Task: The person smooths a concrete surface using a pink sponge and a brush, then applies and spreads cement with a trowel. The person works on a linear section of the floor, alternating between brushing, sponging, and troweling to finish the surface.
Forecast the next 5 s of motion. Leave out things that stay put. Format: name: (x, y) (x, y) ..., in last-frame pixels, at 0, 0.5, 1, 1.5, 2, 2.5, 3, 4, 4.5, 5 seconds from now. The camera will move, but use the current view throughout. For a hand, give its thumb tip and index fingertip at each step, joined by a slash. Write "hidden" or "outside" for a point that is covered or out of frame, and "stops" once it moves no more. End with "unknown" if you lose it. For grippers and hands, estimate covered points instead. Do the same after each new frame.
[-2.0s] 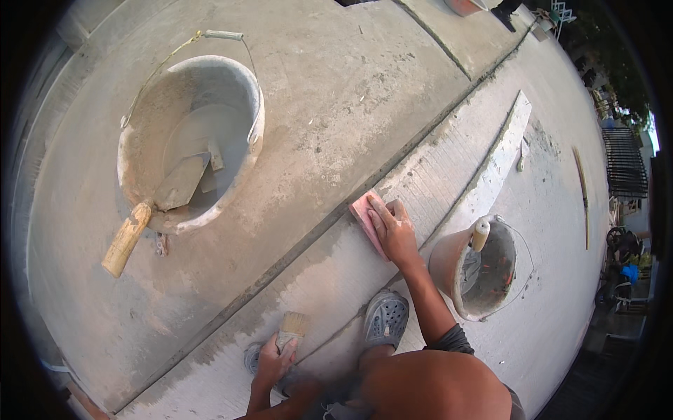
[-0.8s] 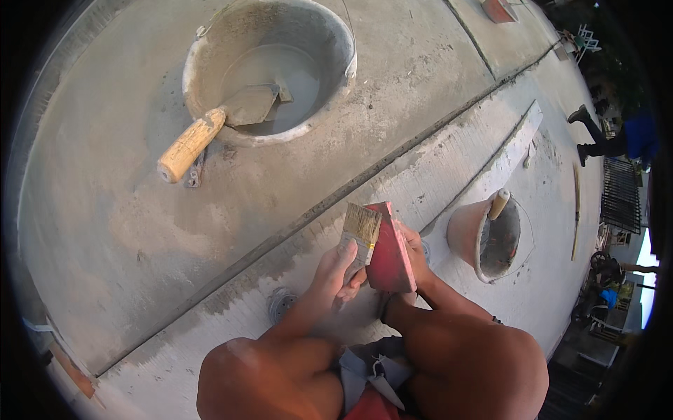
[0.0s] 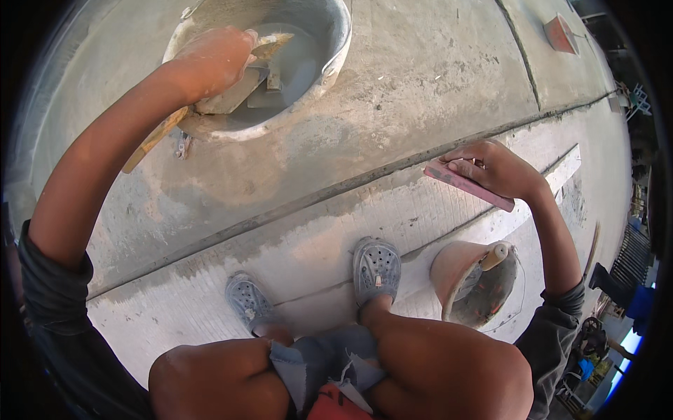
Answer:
pink sponge float: (468, 186) (465, 192) (466, 182) (418, 206) (401, 232) (375, 214) (538, 277) (604, 275) (603, 227) (449, 201)
paintbrush: (256, 50) (266, 44) (238, 37) (337, 215) (310, 267) (315, 282) (304, 272) (315, 273) (314, 273) (312, 264)
small pink cement bucket with a trowel in it: (475, 283) (475, 283) (475, 283) (475, 283) (475, 283) (475, 283) (469, 283) (541, 230) (546, 207) (552, 206)
left hand: (247, 63)/(234, 60) (253, 60)/(246, 49) (233, 51)/(215, 40) (311, 226)/(323, 207) (295, 269)/(305, 271) (301, 283)/(314, 279) (290, 275)/(303, 277) (301, 275)/(308, 281) (303, 273)/(307, 281) (301, 267)/(308, 274)
right hand: (456, 167)/(451, 161) (457, 185)/(448, 172) (465, 167)/(457, 150) (425, 186)/(405, 181) (401, 217)/(406, 200) (379, 208)/(383, 190) (533, 270)/(533, 252) (584, 291)/(582, 284) (616, 224)/(610, 216) (461, 186)/(466, 174)

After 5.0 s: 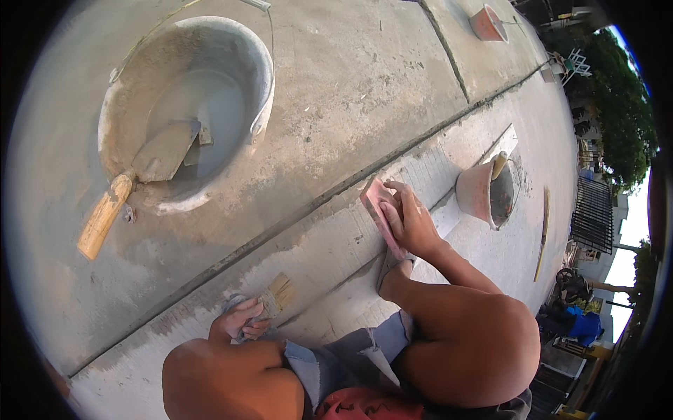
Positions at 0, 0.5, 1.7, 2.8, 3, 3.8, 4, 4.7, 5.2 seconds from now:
pink sponge float: (383, 218) (330, 247) (344, 223) (346, 188) (340, 190) (369, 167) (386, 180) (375, 254) (364, 251)
paintbrush: (271, 300) (258, 298) (281, 271) (296, 271) (296, 270) (297, 268) (322, 268) (326, 257) (320, 266)
left hand: (261, 305)/(270, 310) (251, 309)/(259, 302) (277, 285)/(288, 280) (286, 284)/(301, 272) (285, 283)/(301, 271) (286, 282)/(304, 273) (310, 278)/(323, 271) (316, 271)/(326, 260) (318, 271)/(317, 268)
right hand: (391, 202)/(395, 189) (336, 251)/(330, 237) (341, 224)/(338, 206) (331, 187)/(324, 186) (329, 189)/(322, 187) (356, 169)/(353, 168) (374, 177)/(358, 171) (378, 246)/(362, 233) (357, 235)/(337, 235)

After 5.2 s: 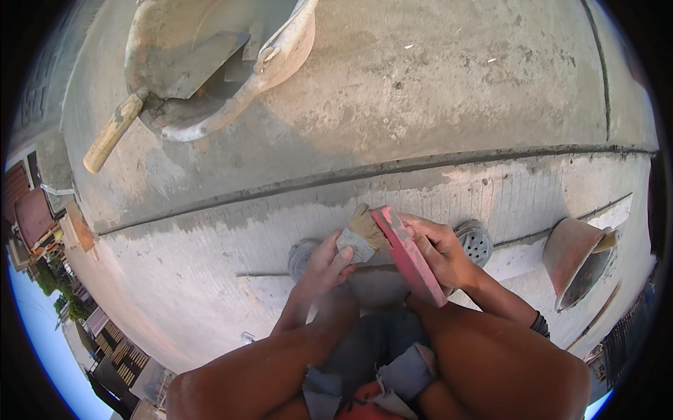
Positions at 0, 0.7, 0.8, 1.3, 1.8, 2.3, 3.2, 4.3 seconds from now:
pink sponge float: (408, 255) (430, 279) (430, 265) (383, 221) (392, 250) (393, 229) (377, 229) (367, 267)
paintbrush: (359, 239) (336, 259) (342, 265) (358, 230) (326, 214) (308, 224) (307, 217) (303, 211)
left hand: (351, 246)/(357, 238) (309, 264)/(320, 253) (317, 269)/(326, 259) (354, 248)/(345, 227) (331, 237)/(325, 230) (311, 241)/(311, 233) (305, 236)/(312, 225) (297, 235)/(321, 227)
right hand: (410, 234)/(391, 218) (411, 262)/(393, 250) (415, 252)/(396, 236) (390, 222)/(398, 183) (396, 250)/(387, 225) (409, 230)/(389, 213) (391, 230)/(369, 213) (372, 238)/(355, 219)

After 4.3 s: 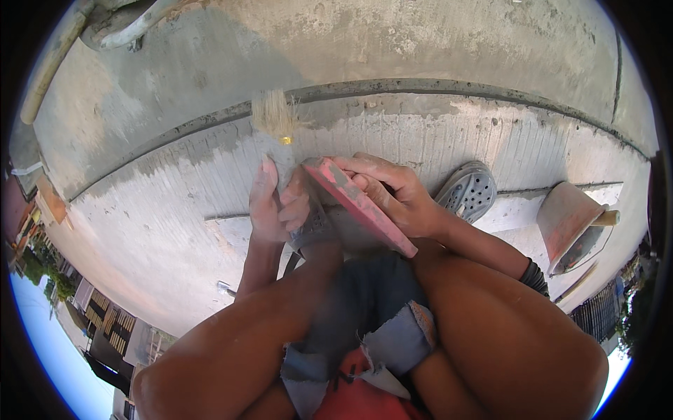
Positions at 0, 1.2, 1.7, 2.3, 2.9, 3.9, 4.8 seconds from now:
pink sponge float: (360, 206) (408, 88) (414, 85) (395, 89) (412, 88) (377, 196) (380, 148)
paintbrush: (277, 136) (296, 168) (294, 170) (295, 168) (293, 166) (330, 189) (274, 170)
left hand: (269, 168)/(298, 156) (272, 178)/(301, 178) (273, 179)/(298, 181) (273, 178)/(300, 182) (270, 180)/(299, 173) (308, 192)/(331, 183) (254, 183)/(281, 171)
right hand: (368, 168)/(344, 144) (383, 78)/(406, 69) (382, 75)/(399, 70) (378, 78)/(395, 73) (399, 77)/(411, 73) (380, 170)/(358, 142) (396, 154)/(375, 140)

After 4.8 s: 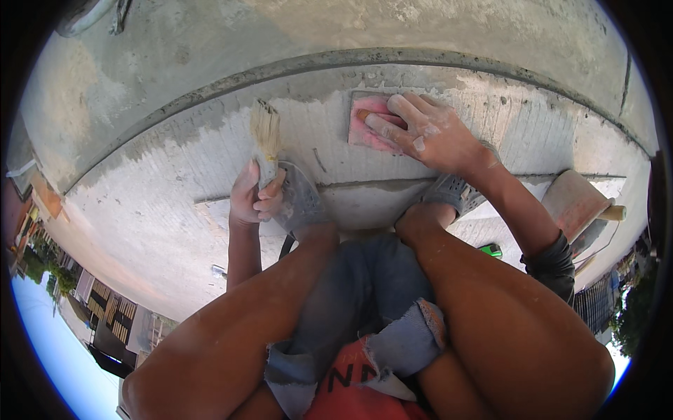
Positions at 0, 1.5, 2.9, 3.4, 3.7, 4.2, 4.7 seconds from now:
pink sponge float: (381, 123) (409, 142) (435, 65) (381, 63) (393, 64) (390, 64) (441, 60)
left hand: (244, 161)/(274, 148) (242, 168)/(269, 163) (244, 155)/(275, 156) (246, 151)/(272, 151) (244, 151)/(273, 147) (243, 152)/(272, 148) (244, 151)/(267, 153)
right hand: (398, 129)/(375, 114) (429, 133)/(406, 109) (414, 46)/(413, 36) (354, 47)/(367, 42) (370, 49)/(382, 44) (368, 49)/(381, 45) (414, 45)/(423, 41)

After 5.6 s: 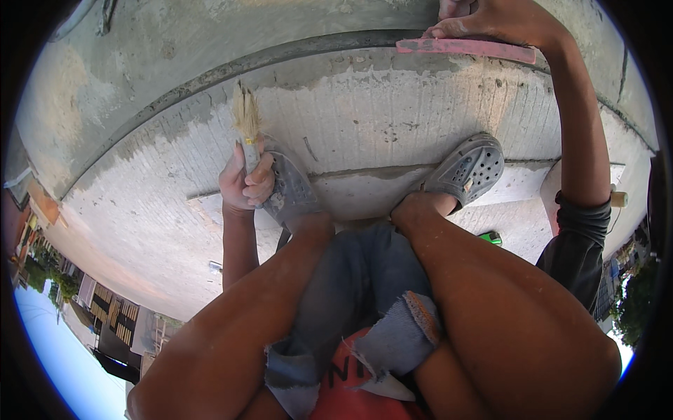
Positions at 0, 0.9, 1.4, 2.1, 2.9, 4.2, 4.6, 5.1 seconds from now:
pink sponge float: (466, 48) (373, 151) (480, 70) (423, 48) (452, 48) (432, 142) (403, 147) (417, 157)
paintbrush: (248, 132) (308, 142) (266, 141) (270, 137) (271, 138) (298, 137) (344, 128) hidden
left hand: (230, 145)/(260, 143) (295, 162)/(326, 149) (247, 152)/(274, 148) (247, 148)/(275, 151) (247, 150)/(273, 154) (279, 148)/(303, 136) (348, 163)/(338, 134) unknown
right hand: (444, 35)/(448, 31) (365, 120)/(339, 99) (446, 50)/(438, 31) (392, 30)/(402, 26) (424, 31)/(426, 28) (414, 151)/(416, 123) (396, 149)/(404, 128) (498, 84)/(502, 71)

